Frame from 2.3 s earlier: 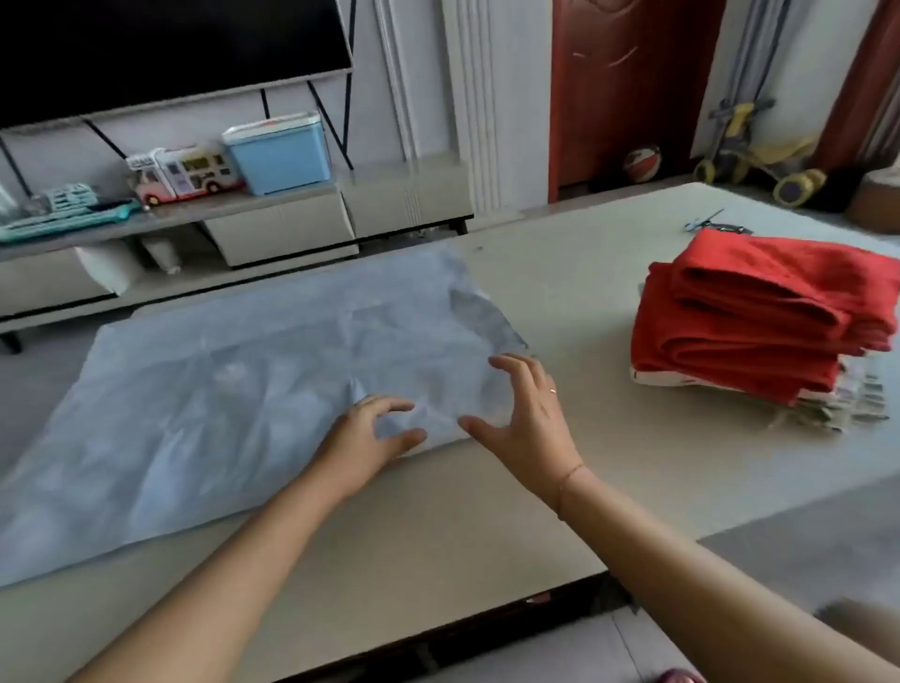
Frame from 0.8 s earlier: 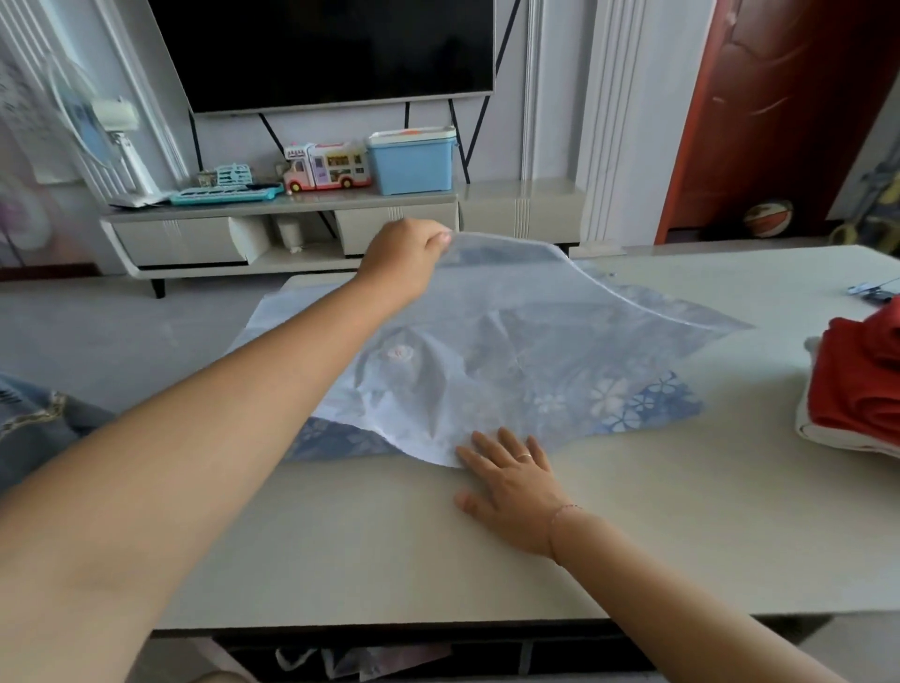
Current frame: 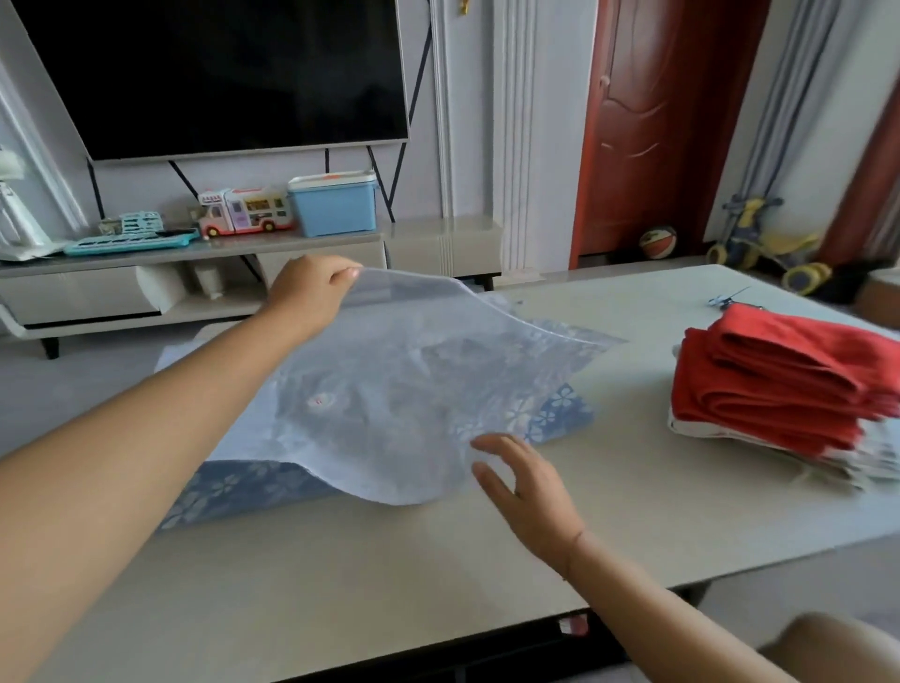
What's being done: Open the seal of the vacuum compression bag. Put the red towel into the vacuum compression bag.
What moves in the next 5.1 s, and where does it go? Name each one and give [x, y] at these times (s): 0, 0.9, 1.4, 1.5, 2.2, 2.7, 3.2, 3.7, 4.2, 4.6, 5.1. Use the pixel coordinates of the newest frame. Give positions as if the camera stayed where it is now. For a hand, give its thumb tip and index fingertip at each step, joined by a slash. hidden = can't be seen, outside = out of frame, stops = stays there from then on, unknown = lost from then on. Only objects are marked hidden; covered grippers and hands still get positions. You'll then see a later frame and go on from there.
translucent vacuum compression bag: [380, 380] [390, 394] [385, 390] [381, 390] [389, 402] [386, 402] [379, 388] [372, 388] [367, 366] [366, 358] [368, 352]
folded red towel: [802, 349] [798, 343] [749, 323] [704, 363] [614, 515] [607, 510] [461, 437] [465, 419] [468, 357] [466, 356] [460, 338]
left hand: [352, 265]/[358, 265] [371, 291]/[363, 292] [370, 293]/[363, 294] [371, 292]/[364, 295] [387, 323]/[378, 325] [388, 323]/[382, 324] [381, 305]/[376, 312] [372, 285]/[374, 292] [374, 242]/[379, 243] [373, 232]/[377, 238] [381, 225]/[383, 234]
right hand: [471, 459]/[469, 444] [807, 348]/[794, 331] [791, 318]/[777, 278] [741, 363]/[730, 322] [651, 504]/[706, 490] [632, 515]/[641, 497] [483, 409]/[486, 405] [430, 473]/[421, 419] [444, 376]/[428, 352] [445, 392]/[454, 364] [436, 368]/[456, 339]

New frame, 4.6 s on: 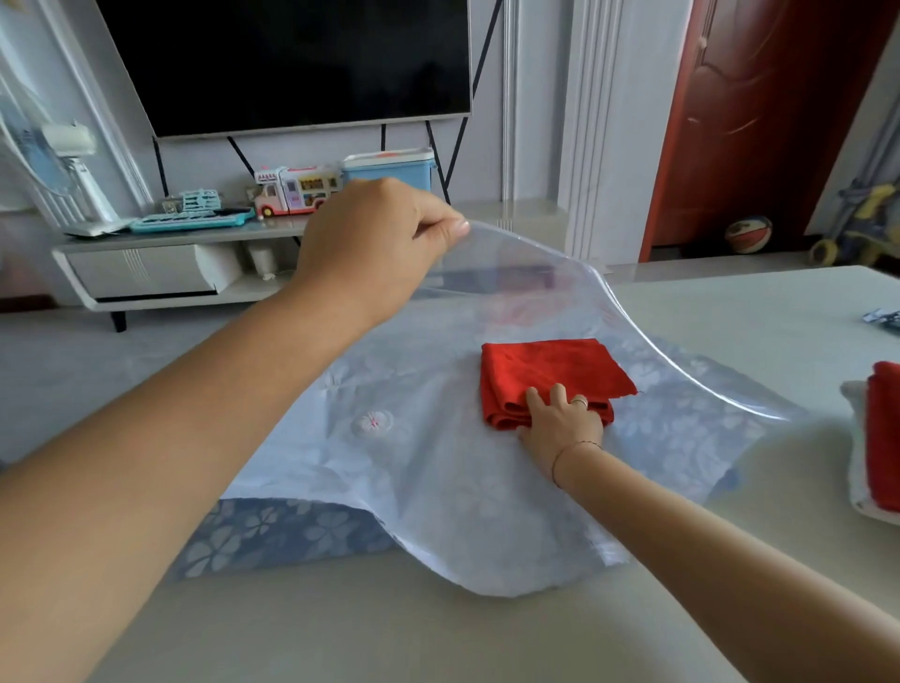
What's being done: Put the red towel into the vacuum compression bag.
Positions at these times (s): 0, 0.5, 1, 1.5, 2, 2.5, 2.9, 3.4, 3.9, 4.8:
translucent vacuum compression bag: [443, 394] [445, 385] [454, 377] [454, 382] [469, 429] [479, 441] [475, 437] [478, 441] [478, 448] [449, 412]
folded red towel: [551, 376] [542, 351] [540, 341] stops
folded red towel: [886, 434] [886, 434] [886, 434] [886, 434] [886, 434] outside [892, 382] [672, 566] [648, 569] [492, 466]
left hand: [466, 214]/[466, 223] [477, 203]/[476, 218] [483, 200]/[484, 212] [475, 208]/[476, 218] [476, 266]/[470, 267] [473, 289]/[463, 294] [474, 279]/[468, 285] [480, 296]/[466, 306] [483, 305]/[469, 318] [479, 296]/[460, 315]
right hand: [522, 419]/[532, 382] [510, 386]/[534, 350] [492, 373]/[517, 351] [487, 387]/[505, 358] outside outside outside outside/[700, 637] [717, 623]/[767, 582] [515, 435]/[552, 387]

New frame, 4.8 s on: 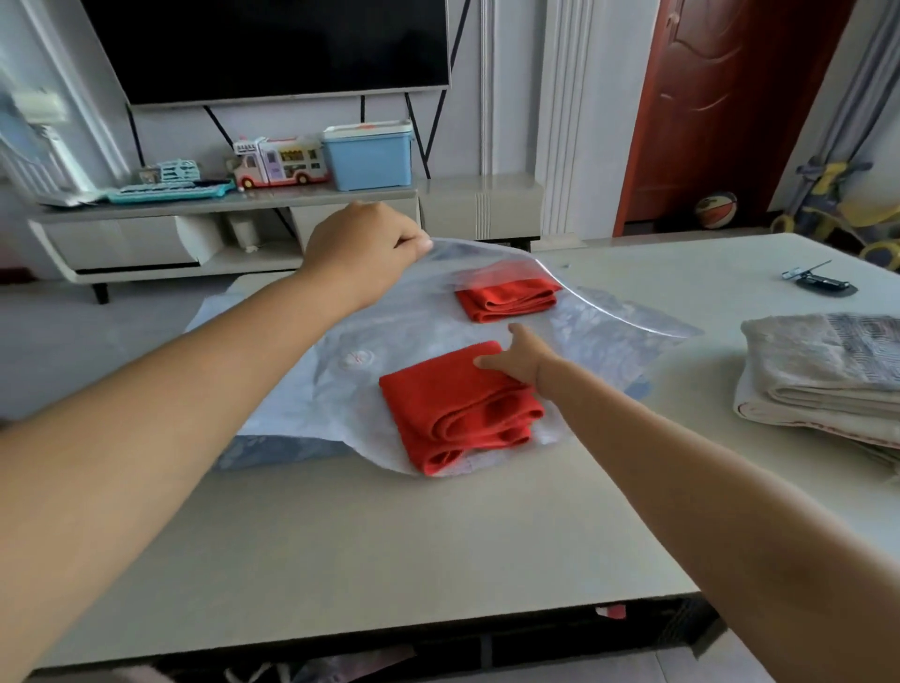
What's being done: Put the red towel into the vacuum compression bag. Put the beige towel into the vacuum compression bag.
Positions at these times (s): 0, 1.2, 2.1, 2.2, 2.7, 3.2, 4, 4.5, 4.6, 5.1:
translucent vacuum compression bag: [408, 327] [392, 329] [382, 325] [385, 324] [429, 350] [441, 363] [433, 362] [429, 365] [433, 364] [411, 355]
folded red towel: [458, 403] [407, 314] [408, 296] stops
beige towel with geometric band: [830, 359] [830, 359] [830, 359] [830, 359] [830, 359] [894, 354] [782, 479] [724, 476] [723, 481] [573, 431]
left hand: [428, 232]/[416, 251] [421, 154]/[407, 183] [418, 164]/[409, 186] [417, 175]/[411, 196] [419, 238]/[419, 243] [423, 253]/[416, 256] [423, 254]/[417, 256] [424, 257]/[424, 259] [425, 254]/[423, 256] [425, 235]/[424, 244]
right hand: [470, 362]/[504, 327] [388, 341]/[389, 298] [387, 327]/[402, 297] [395, 332]/[409, 300] [801, 377]/[846, 341] [805, 384]/[827, 346] [710, 553]/[676, 464] [703, 471]/[744, 465] [709, 473]/[736, 467] [569, 399]/[551, 392]

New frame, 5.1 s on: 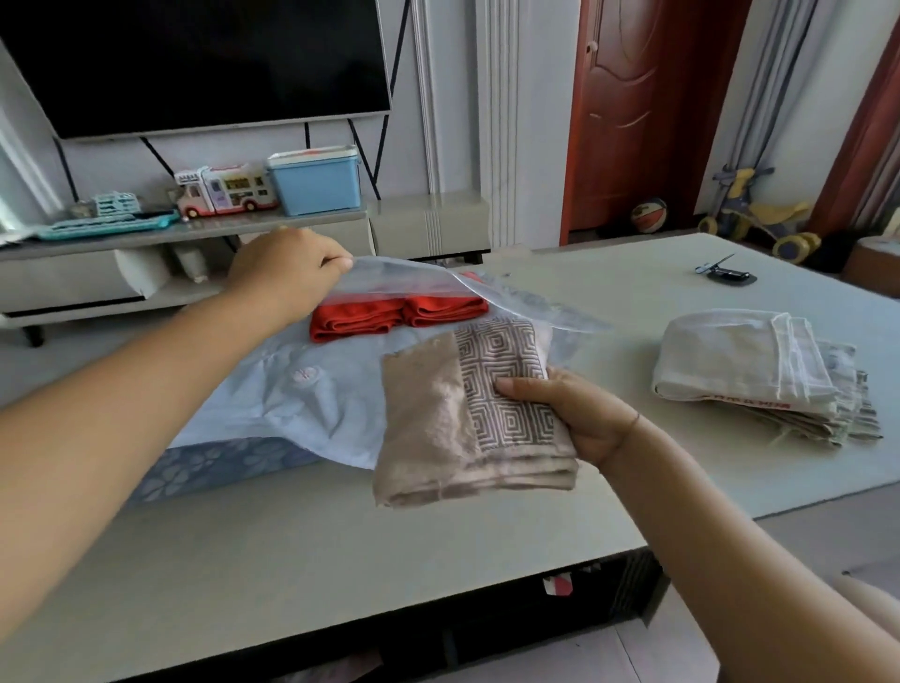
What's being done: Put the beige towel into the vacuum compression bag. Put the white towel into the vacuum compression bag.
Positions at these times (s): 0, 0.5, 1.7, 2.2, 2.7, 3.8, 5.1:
translucent vacuum compression bag: [345, 363] [335, 334] [283, 330] [275, 319] [270, 326] [363, 379] [361, 376]
beige towel with geometric band: [475, 411] [357, 379] [246, 349] [265, 327] [261, 328] [287, 346] [287, 346]
white towel with red lettering: [738, 358] [738, 358] [738, 358] [738, 358] [738, 358] [738, 358] [669, 365]
left hand: [347, 251]/[350, 260] [329, 233]/[332, 247] [308, 211]/[317, 224] [307, 198]/[311, 214] [300, 206]/[308, 220] [323, 332]/[325, 337] [321, 303]/[322, 307]
right hand: [488, 389]/[473, 385] [355, 429]/[364, 374] [223, 403]/[221, 381] [225, 373]/[230, 355] [223, 367]/[239, 347] [701, 407]/[719, 341] [697, 387]/[695, 389]

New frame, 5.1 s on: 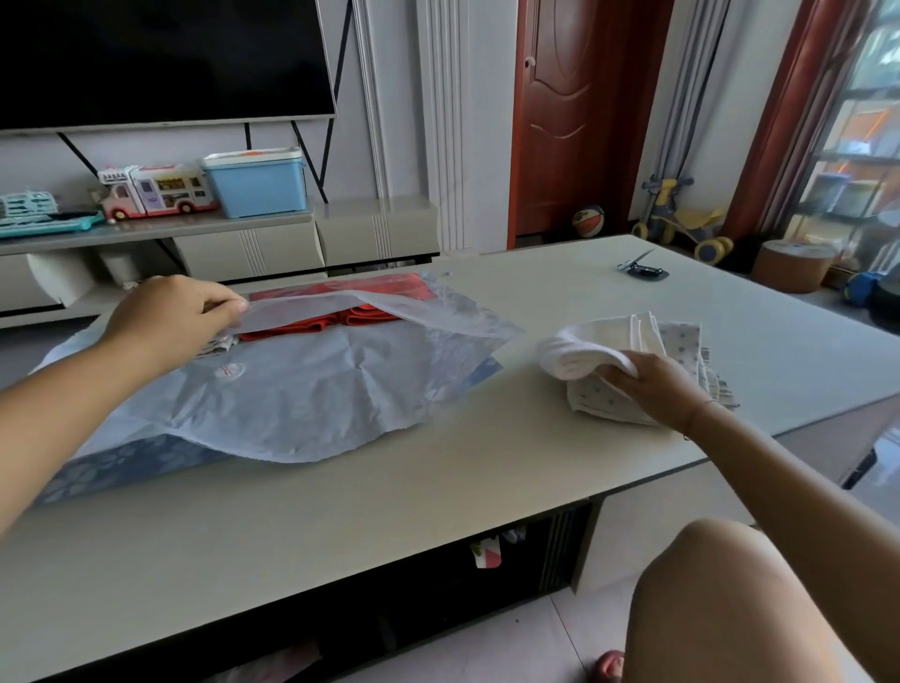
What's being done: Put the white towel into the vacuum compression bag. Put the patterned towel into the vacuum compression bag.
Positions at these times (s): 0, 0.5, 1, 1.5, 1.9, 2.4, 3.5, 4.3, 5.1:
translucent vacuum compression bag: [288, 366] [289, 372] [288, 374] [280, 375] [269, 365] [263, 365] [265, 364] [294, 369] [288, 368]
white towel with red lettering: [591, 352] [503, 449] [503, 446] [421, 457] [371, 397] [375, 385] [404, 332] [410, 339] [410, 339]
dotted towel with blue flower: [650, 363] [650, 363] [650, 363] [650, 363] [650, 363] [650, 363] [650, 363] [629, 369] [623, 364]
left hand: [243, 294]/[245, 299] [244, 297]/[245, 300] [244, 295]/[245, 299] [242, 287]/[245, 294] [235, 285]/[241, 297] [227, 271]/[233, 283] [236, 268]/[243, 272] [242, 293]/[247, 297] [253, 296]/[253, 299]
right hand: [601, 365]/[602, 368] [526, 511]/[507, 443] [518, 448]/[560, 423] [437, 408]/[422, 416] [366, 388]/[389, 334] [335, 417]/[326, 395] [375, 376]/[381, 347] [645, 358]/[681, 355] [641, 336]/[659, 327]

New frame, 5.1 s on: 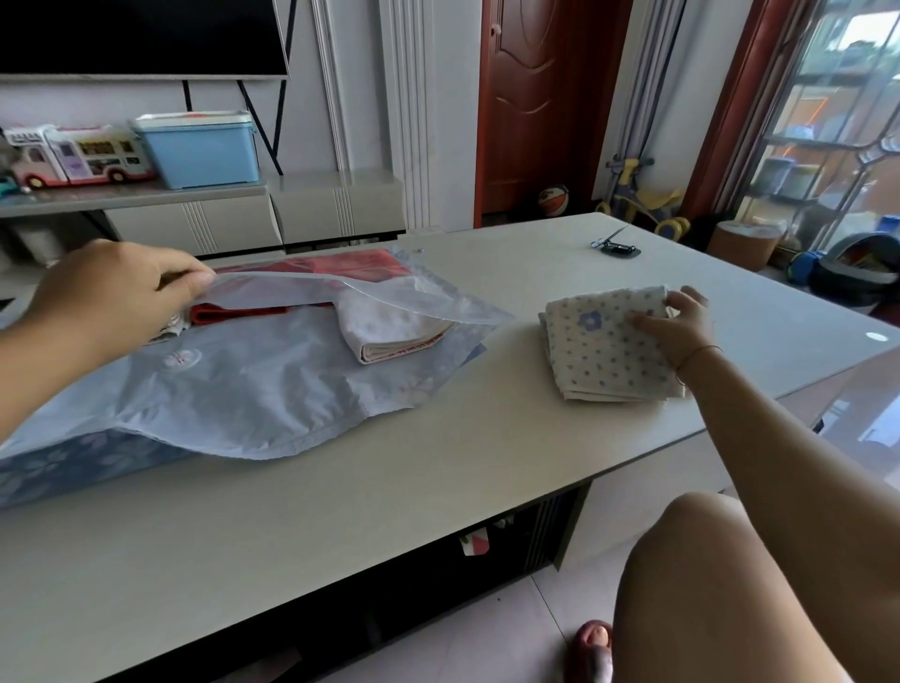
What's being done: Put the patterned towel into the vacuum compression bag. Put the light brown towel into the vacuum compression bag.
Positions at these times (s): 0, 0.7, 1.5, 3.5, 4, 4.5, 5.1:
translucent vacuum compression bag: [253, 355] [255, 357] [232, 356] [239, 379] [262, 374] [246, 379] [214, 381]
dotted towel with blue flower: [610, 342] [609, 319] [321, 403] [274, 334] stops
light brown frayed towel: [544, 331] [544, 331] [544, 331] [544, 331] [604, 343] [556, 383] [292, 435]
left hand: [207, 271]/[207, 276] [214, 270]/[211, 278] [206, 257]/[209, 260] [201, 263]/[201, 269] [181, 277]/[182, 280] [209, 260]/[205, 270] [207, 275]/[214, 273]
right hand: [628, 314]/[644, 304] [621, 297]/[627, 276] [333, 388]/[364, 325] [593, 327]/[614, 323] [620, 349]/[639, 353] [591, 353]/[587, 368] [332, 426]/[329, 426]

